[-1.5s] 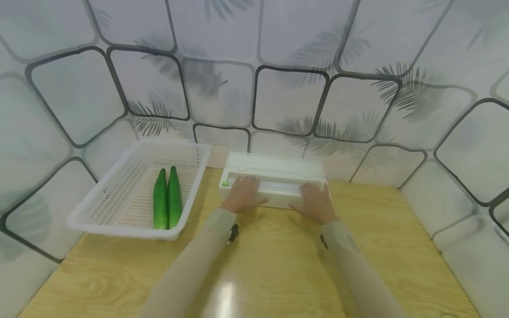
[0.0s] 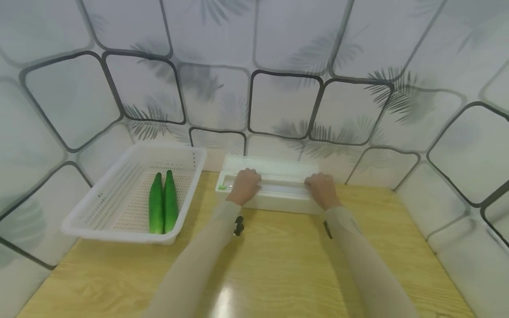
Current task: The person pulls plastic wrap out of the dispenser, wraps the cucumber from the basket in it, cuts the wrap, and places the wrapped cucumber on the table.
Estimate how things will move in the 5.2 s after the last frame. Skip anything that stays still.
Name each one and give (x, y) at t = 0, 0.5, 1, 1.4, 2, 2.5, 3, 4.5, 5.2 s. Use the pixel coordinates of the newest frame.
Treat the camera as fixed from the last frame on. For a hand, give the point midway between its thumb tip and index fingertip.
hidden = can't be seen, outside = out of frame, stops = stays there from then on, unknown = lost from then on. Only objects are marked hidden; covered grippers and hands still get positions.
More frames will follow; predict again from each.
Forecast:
clear plastic wrap sheet: (275, 187) (275, 185) (275, 184) (276, 182) (276, 180) stops
left hand: (260, 183) (241, 181) (237, 176) (239, 174) (240, 170) (241, 166) (241, 163) (235, 166) (234, 163)
right hand: (306, 184) (310, 185) (313, 180) (316, 177) (318, 173) (320, 170) (322, 167) (324, 167) (328, 166)

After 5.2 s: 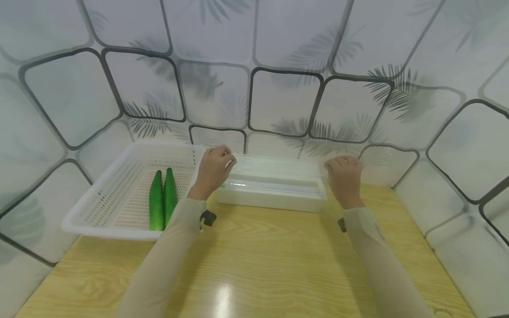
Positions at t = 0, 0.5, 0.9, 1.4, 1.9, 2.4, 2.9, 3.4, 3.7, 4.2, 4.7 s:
clear plastic wrap sheet: (278, 175) (278, 176) (278, 176) (278, 177) (279, 178) (280, 180) (279, 193) (275, 218) (273, 224) stops
left hand: (234, 161) (233, 164) (233, 166) (233, 167) (231, 170) (230, 173) (227, 201) (227, 235) (227, 241) stops
right hand: (328, 164) (330, 164) (333, 166) (337, 166) (340, 167) (343, 168) (339, 196) (328, 243) (320, 255) (316, 255) (314, 252)

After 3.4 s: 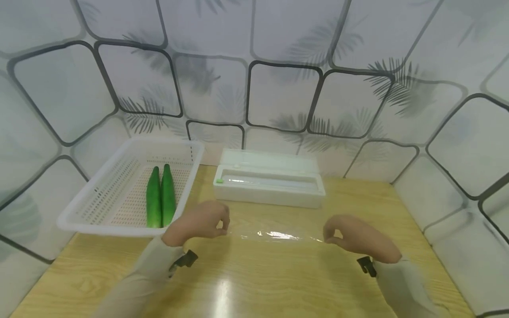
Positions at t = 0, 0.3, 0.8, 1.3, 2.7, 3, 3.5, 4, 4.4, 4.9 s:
clear plastic wrap sheet: (274, 215) (271, 220) (271, 223) stops
left hand: (225, 232) (225, 238) (223, 239) (225, 236) (231, 236) (229, 235) (188, 170) (182, 166) (172, 172) (165, 189)
right hand: (326, 240) (318, 251) (314, 252) (312, 248) (316, 208) (319, 180) stops

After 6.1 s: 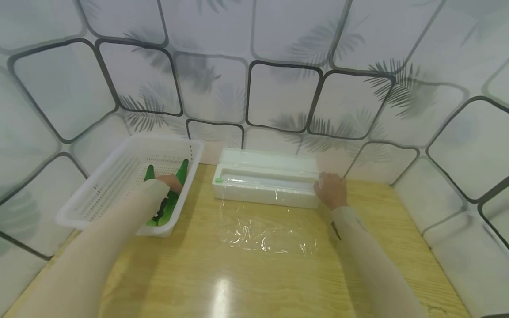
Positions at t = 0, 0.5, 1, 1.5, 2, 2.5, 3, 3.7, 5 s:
green cucumber: (173, 192) (173, 192) (164, 176) (173, 159) (219, 162) (253, 172) (261, 189) (266, 203) (264, 231)
left hand: (181, 192) (178, 190) (168, 172) (182, 154) (229, 159) (255, 174) (262, 190) (256, 203) (252, 231)
right hand: (319, 179) (319, 180) (320, 182) (319, 182) (319, 176) (321, 156) (283, 187) (283, 206) (277, 233)

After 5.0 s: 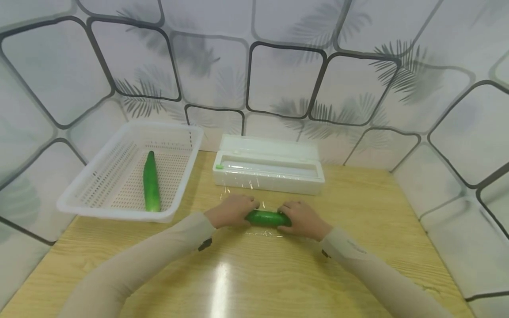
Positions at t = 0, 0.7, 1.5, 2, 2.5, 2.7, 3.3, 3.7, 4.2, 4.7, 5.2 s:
left hand: (253, 218) (254, 218) (255, 217) (254, 217) (258, 222) (256, 215) (256, 213) (256, 212) (257, 211) (257, 210) (251, 201)
right hand: (278, 220) (306, 236) (313, 232) (312, 220) (310, 218) (311, 218) (309, 213) (306, 212) (304, 202) (280, 214) (281, 212)

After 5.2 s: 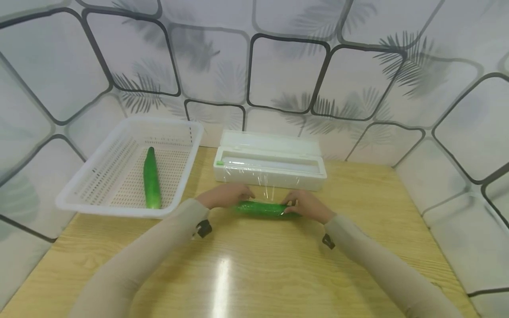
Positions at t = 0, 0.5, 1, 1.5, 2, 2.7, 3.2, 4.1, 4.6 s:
left hand: (253, 198) (245, 211) (241, 209) (244, 204) (245, 200) (252, 203) (251, 198) (263, 203) (267, 197)

